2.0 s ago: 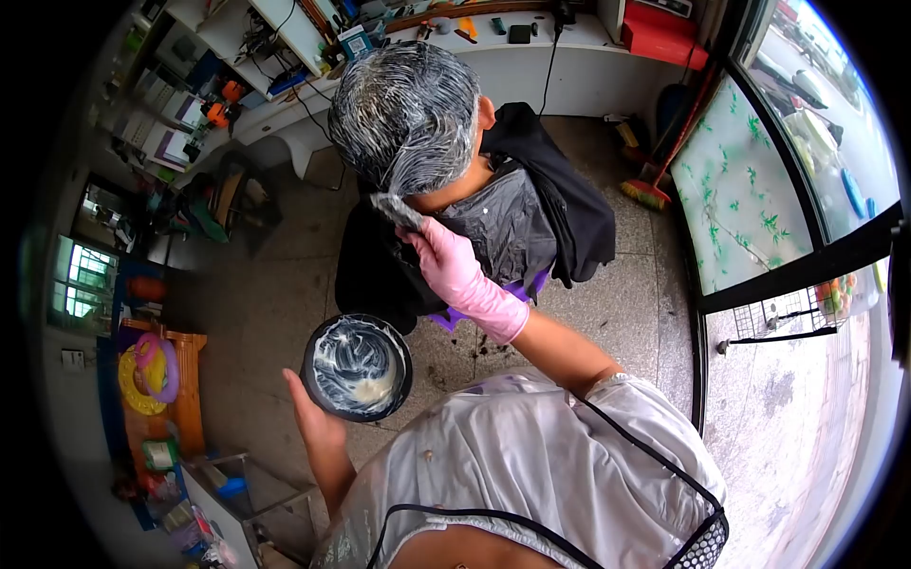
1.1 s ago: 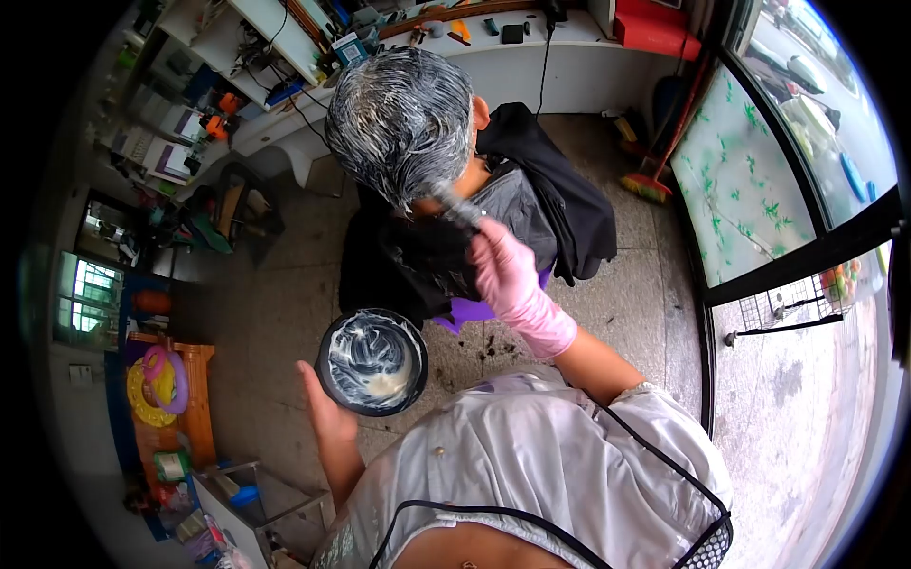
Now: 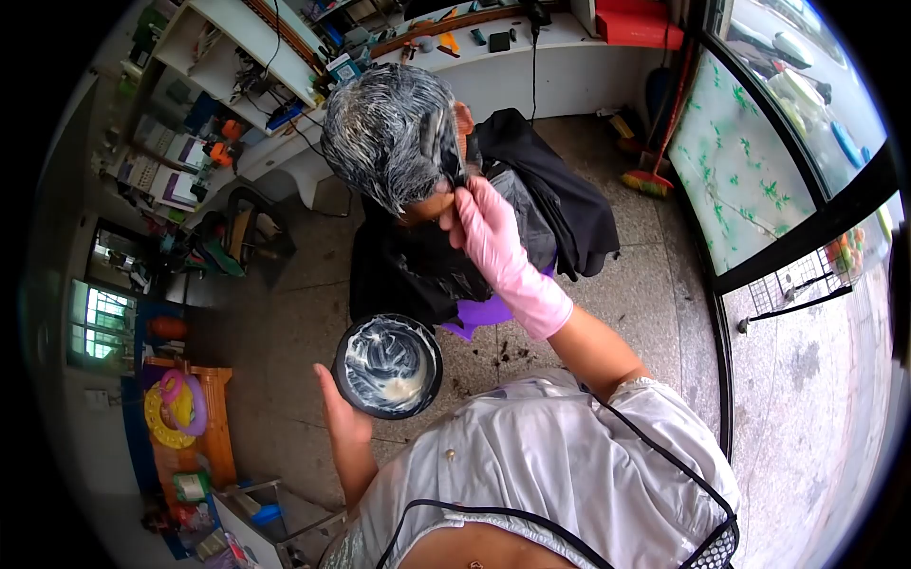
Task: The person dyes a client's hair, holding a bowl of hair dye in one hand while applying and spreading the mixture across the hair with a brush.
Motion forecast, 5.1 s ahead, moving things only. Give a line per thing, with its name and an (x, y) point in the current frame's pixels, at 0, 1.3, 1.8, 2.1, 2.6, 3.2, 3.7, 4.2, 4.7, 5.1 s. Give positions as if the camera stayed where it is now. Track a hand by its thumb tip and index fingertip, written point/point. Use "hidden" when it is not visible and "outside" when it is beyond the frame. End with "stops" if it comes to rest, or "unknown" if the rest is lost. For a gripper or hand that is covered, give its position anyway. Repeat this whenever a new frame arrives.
black tint brush with comb: (457, 164) (482, 169) (469, 170) (470, 159) (480, 165) (482, 176) (459, 194) (412, 128) (449, 201) (448, 252)
right hand: (455, 196)/(439, 191) (471, 209)/(475, 185) (468, 200)/(470, 176) (465, 191)/(467, 167) (493, 177)/(492, 171) (498, 198)/(499, 192) (467, 207)/(466, 201) (463, 168)/(449, 155) (473, 218)/(491, 212) (502, 274)/(467, 252)

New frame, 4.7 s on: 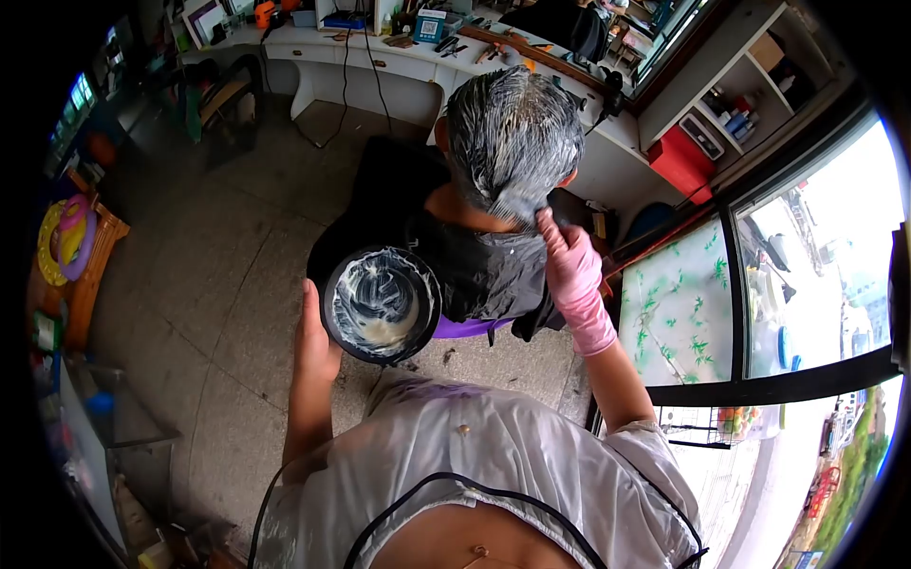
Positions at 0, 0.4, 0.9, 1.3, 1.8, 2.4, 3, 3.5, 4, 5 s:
black tint brush with comb: (532, 208) (504, 244) (558, 290) (541, 294) (529, 273) (536, 297) (560, 252) (527, 266) (592, 298) (615, 212)
left hand: (302, 279)/(349, 277) (307, 272)/(353, 274) (316, 260)/(360, 271) unknown
right hand: (543, 233)/(555, 238) (533, 287)/(526, 254) (550, 316)/(549, 306) (535, 322)/(535, 308) (525, 304)/(532, 292) (534, 325)/(540, 314) (564, 325)/(570, 282) (555, 315)/(541, 275) (583, 328)/(600, 298) (637, 261)/(635, 237)

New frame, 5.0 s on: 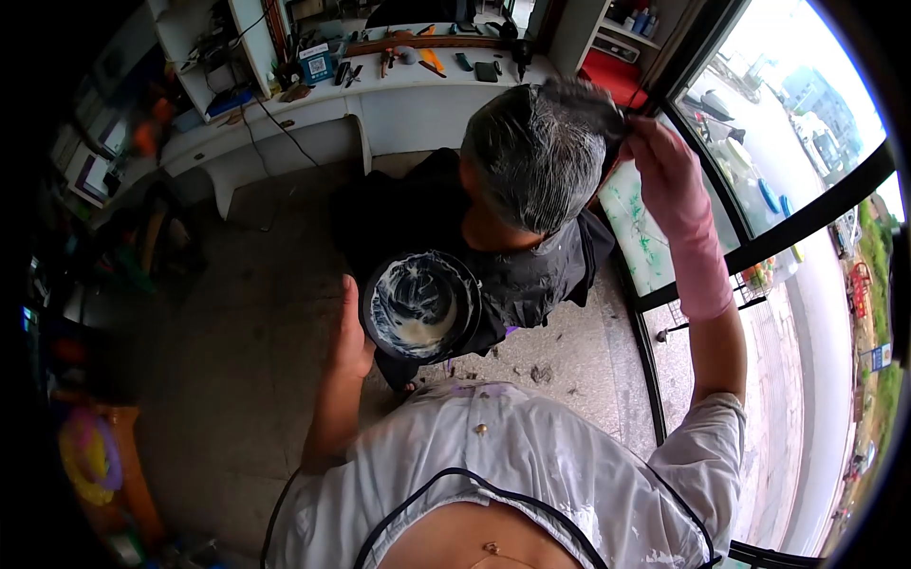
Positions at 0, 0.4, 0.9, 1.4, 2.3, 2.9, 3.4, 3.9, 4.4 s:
black tint brush with comb: (595, 112) (567, 71) (596, 175) (605, 257) (576, 134) (597, 212) (599, 94) (595, 101) (582, 118)
right hand: (632, 142)/(620, 125) (593, 73)/(590, 75) (631, 179)/(622, 176) (636, 266)/(617, 256) (595, 142)/(604, 140) (653, 246)/(631, 225) (634, 96)/(625, 87) (633, 95)/(620, 90) (625, 108)/(607, 104)

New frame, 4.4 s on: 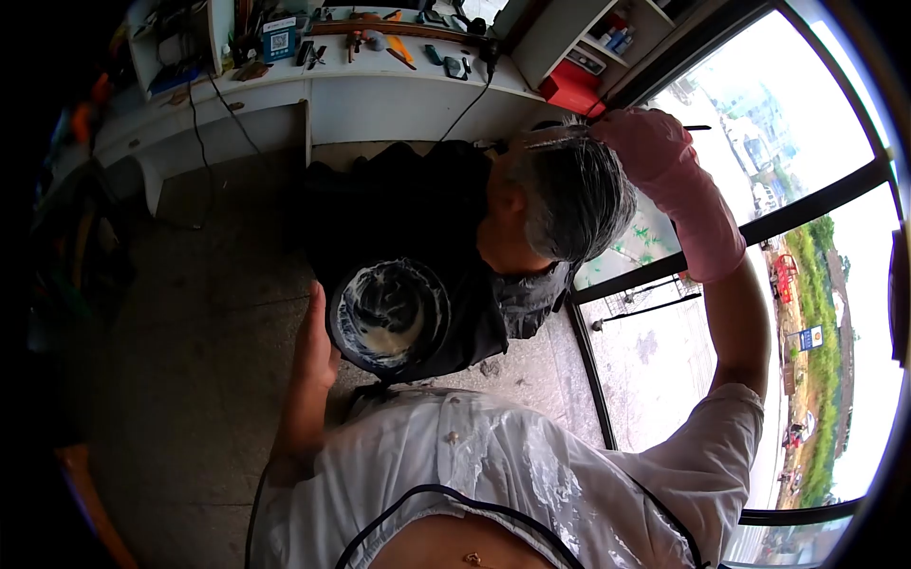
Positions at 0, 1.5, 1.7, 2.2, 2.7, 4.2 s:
black tint brush with comb: (572, 135) (553, 128) (546, 123) (549, 134) (534, 123) (586, 188)
right hand: (616, 132)/(599, 126) (590, 118)/(589, 117) (589, 115)/(587, 114) (585, 123)/(582, 123) (567, 120)/(562, 118) (593, 190)/(607, 194)

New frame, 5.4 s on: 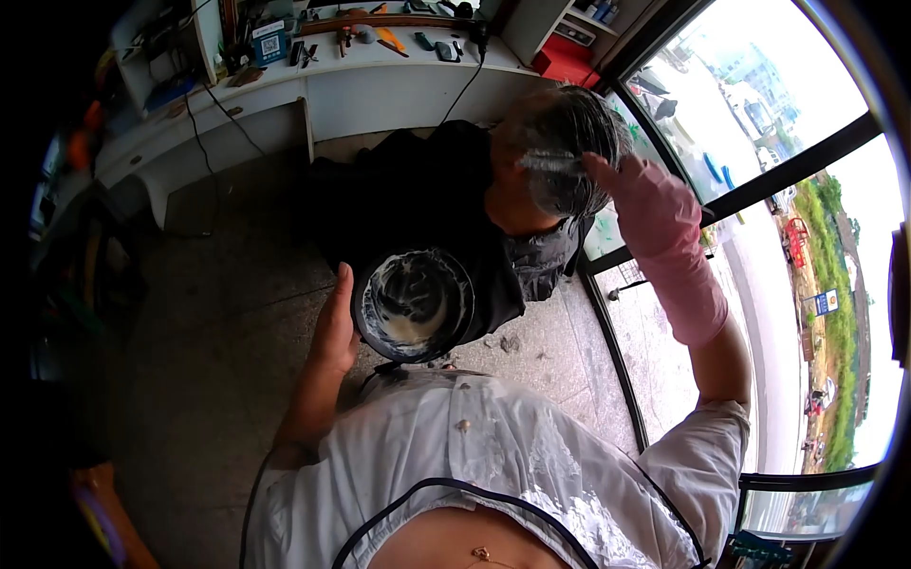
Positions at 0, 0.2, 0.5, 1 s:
black tint brush with comb: (567, 165) (533, 118) (509, 102) (519, 117)
right hand: (625, 176)/(598, 156) (563, 112)/(556, 106) (552, 109)/(549, 101) (560, 107)/(556, 101)

